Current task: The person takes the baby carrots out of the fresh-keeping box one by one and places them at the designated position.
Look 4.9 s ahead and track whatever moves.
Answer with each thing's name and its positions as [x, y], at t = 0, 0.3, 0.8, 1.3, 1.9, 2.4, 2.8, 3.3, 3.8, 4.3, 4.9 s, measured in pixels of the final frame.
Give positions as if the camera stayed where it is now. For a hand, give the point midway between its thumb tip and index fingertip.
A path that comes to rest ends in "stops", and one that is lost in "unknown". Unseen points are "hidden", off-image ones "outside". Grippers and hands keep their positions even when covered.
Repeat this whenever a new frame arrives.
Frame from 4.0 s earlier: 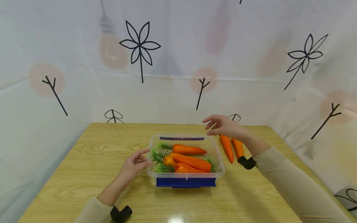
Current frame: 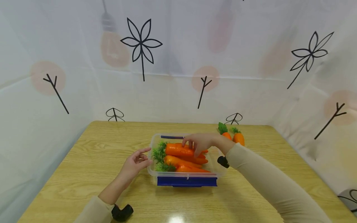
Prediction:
orange carrot with green top: [184, 151] [184, 152] [185, 151] [184, 151] [190, 144] [196, 139] [204, 139] [216, 139] [223, 138] [229, 139] [239, 142]
right hand: [193, 153] [191, 153] [186, 150] [182, 149] [189, 141] [196, 136] [205, 135] [217, 134] [227, 132] [233, 132] [244, 135]

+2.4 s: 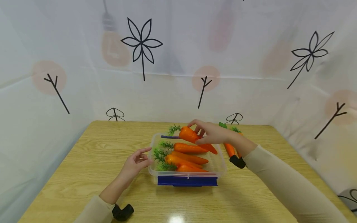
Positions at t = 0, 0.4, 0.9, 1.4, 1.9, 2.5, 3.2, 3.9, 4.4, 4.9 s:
orange carrot with green top: [196, 139] [204, 138] [216, 139] [223, 138] [230, 139] [240, 142] [249, 142] [249, 145] [246, 147] [249, 147]
right hand: [196, 136] [205, 134] [217, 134] [227, 132] [233, 132] [244, 135] [254, 135] [255, 139] [252, 142] [257, 140]

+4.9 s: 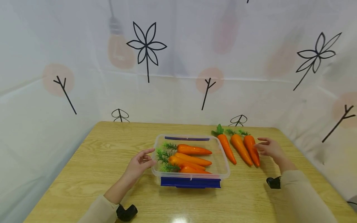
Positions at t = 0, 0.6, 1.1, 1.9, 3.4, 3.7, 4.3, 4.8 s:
right hand: [262, 143] [262, 132] [251, 127] [230, 126] [194, 136] [190, 143] [190, 150] [189, 151]

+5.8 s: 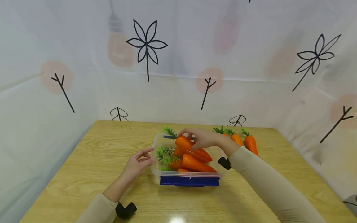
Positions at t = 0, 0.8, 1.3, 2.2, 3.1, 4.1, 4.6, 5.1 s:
orange carrot with green top: [193, 148] [211, 140] [224, 139] [245, 139] [259, 142] [262, 150] [257, 149] [262, 149]
right hand: [190, 143] [211, 133] [224, 130] [249, 129] [264, 133] [269, 144] [263, 145] unknown

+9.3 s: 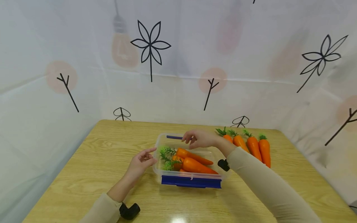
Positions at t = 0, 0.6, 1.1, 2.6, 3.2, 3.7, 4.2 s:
light orange carrot with green top: [194, 157] [193, 155] [193, 155] [206, 138] [220, 142] [229, 146] [234, 154]
right hand: [190, 146] [189, 154] [189, 153] [206, 130] [221, 133] [231, 137] [239, 145]

